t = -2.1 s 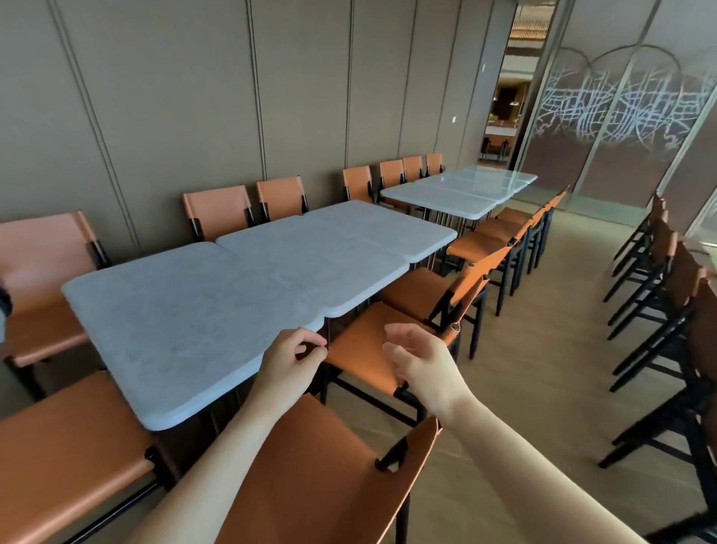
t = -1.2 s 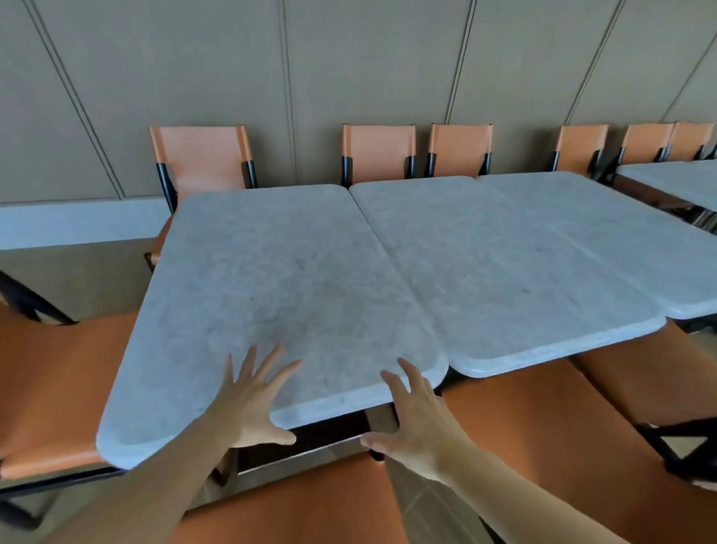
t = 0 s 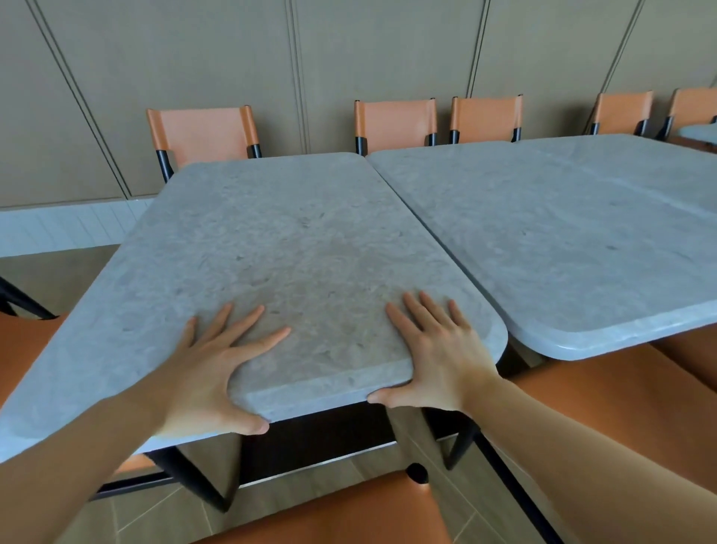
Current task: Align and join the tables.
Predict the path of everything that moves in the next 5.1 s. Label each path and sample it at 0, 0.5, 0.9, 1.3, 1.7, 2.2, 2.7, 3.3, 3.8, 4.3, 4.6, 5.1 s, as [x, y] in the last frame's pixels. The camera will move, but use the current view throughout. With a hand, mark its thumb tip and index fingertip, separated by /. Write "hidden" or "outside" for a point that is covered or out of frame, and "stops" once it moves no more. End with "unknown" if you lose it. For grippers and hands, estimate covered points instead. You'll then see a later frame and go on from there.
grey marble-top table: [274, 258] [270, 256] [271, 251] [262, 249] [271, 246] stops
left hand: [265, 429]/[288, 325] [266, 425]/[289, 324] [269, 426]/[290, 328] [271, 429]/[286, 325] [475, 429]/[479, 393] unknown
right hand: [368, 398]/[388, 298] [369, 394]/[388, 298] [369, 394]/[389, 301] [377, 395]/[401, 325] outside unknown

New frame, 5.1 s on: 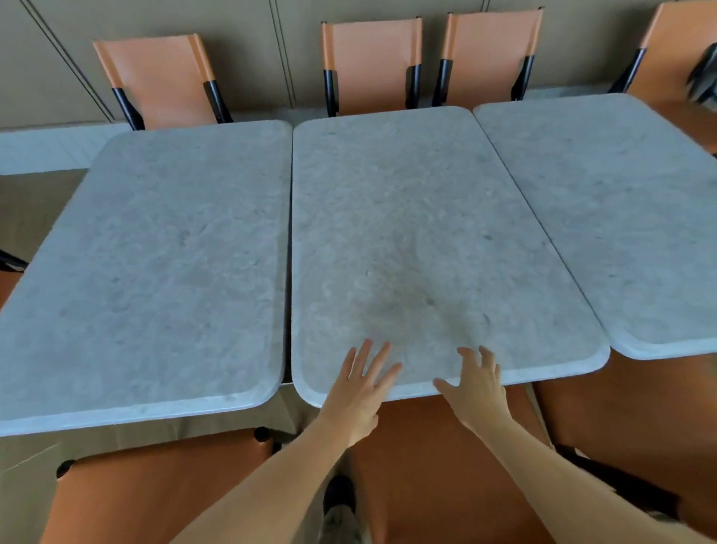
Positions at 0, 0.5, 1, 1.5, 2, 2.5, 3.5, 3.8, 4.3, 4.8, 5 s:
grey marble-top table: [417, 236] [417, 236] [411, 236] [399, 239] [402, 253] [417, 267] [416, 246] [397, 234] stops
left hand: [377, 407]/[398, 356] [351, 399]/[396, 359] [353, 401]/[394, 362] [345, 399]/[387, 365] [379, 358]/[365, 331] [376, 358]/[361, 320] [374, 349]/[360, 312] [401, 340]/[388, 316] outside unknown
right hand: [438, 379]/[464, 349] [499, 331]/[514, 374] [491, 340]/[500, 363] [480, 347]/[487, 367] [456, 347]/[481, 308] [449, 357]/[458, 313] [443, 342]/[456, 304] [485, 375]/[478, 341] outside unknown

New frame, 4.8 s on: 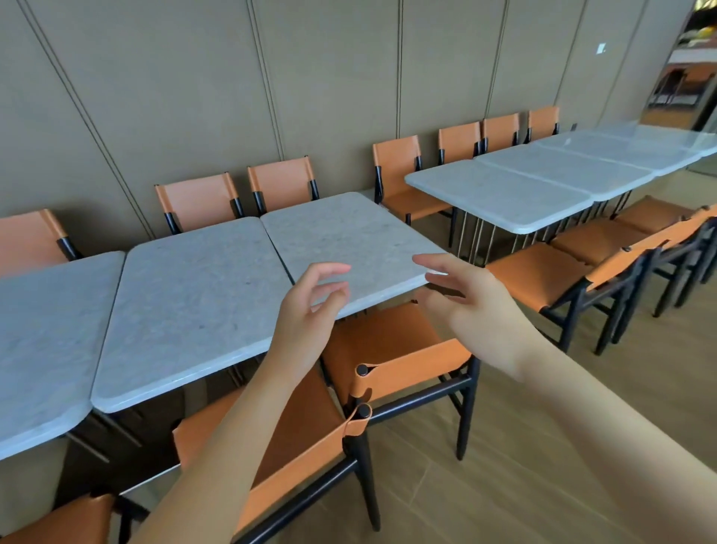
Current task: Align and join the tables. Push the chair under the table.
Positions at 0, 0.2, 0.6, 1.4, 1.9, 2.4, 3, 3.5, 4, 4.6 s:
left hand: [347, 286]/[354, 270] [381, 276]/[389, 261] [415, 225]/[426, 217] [400, 195]/[408, 190] [398, 221]/[406, 216] [388, 236]/[392, 231] [387, 270]/[381, 261] [371, 303]/[358, 279] [390, 269]/[383, 263] unknown
right hand: [423, 288]/[412, 252] [455, 282]/[445, 251] [479, 224]/[465, 211] [447, 183]/[437, 179] [438, 195]/[428, 189] [420, 215]/[412, 210] [407, 246]/[398, 236] [391, 289]/[383, 268] [413, 258]/[419, 252] unknown

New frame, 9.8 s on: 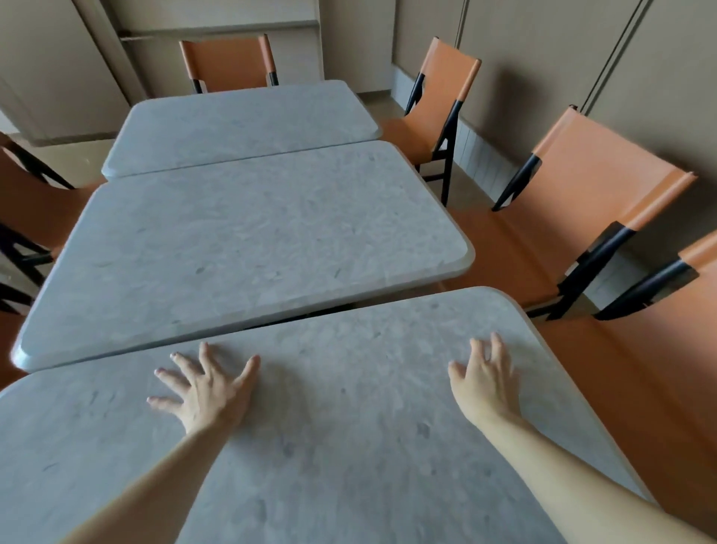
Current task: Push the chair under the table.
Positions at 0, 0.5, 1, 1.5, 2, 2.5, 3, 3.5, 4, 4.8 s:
grey marble-top table: [319, 443] [313, 441] [322, 447] [323, 452] [310, 460] [299, 474] [301, 476] [304, 479] [307, 481] [370, 454]
right hand: [454, 360]/[473, 340] [437, 328]/[477, 315] [436, 326]/[477, 312] [436, 326]/[477, 313] [434, 327]/[476, 314] [433, 330]/[474, 315] [429, 321]/[468, 306] [427, 317]/[467, 301] [426, 314]/[465, 298] [421, 313]/[454, 303]

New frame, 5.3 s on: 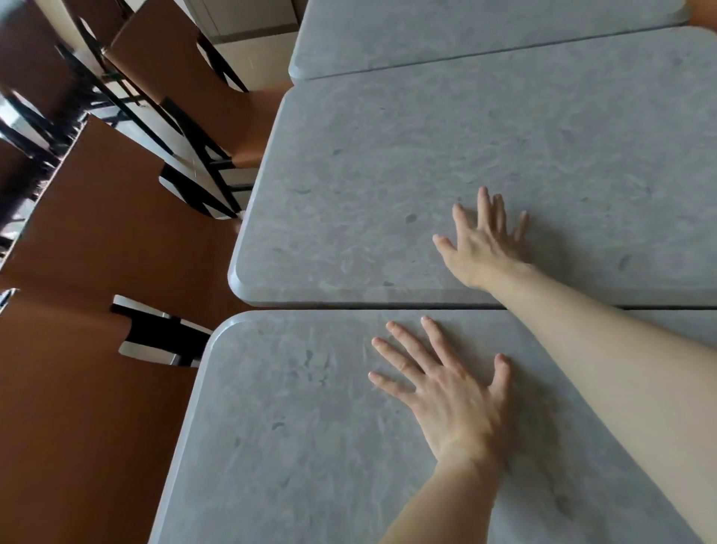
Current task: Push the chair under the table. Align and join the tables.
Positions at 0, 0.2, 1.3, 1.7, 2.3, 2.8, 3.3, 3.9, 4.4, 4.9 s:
grey marble-top table: [515, 168] [515, 168] [478, 171] [479, 169] [480, 167] [479, 171] [475, 176] stops
left hand: [495, 353]/[411, 318] [496, 359]/[405, 311] [321, 236]/[322, 208] [322, 236]/[321, 207] [321, 235]/[321, 207] [322, 235]/[321, 207] [321, 236]/[323, 209] [322, 236]/[320, 213] [627, 242]/[631, 211] [643, 224]/[639, 186]
right hand: [440, 232]/[461, 201] [435, 235]/[461, 201] [434, 237]/[462, 204] [433, 238]/[461, 204] [433, 235]/[461, 202] [434, 236]/[461, 203] [458, 241]/[473, 214] [611, 326]/[642, 274] [613, 323]/[641, 276] [686, 286]/[663, 262]

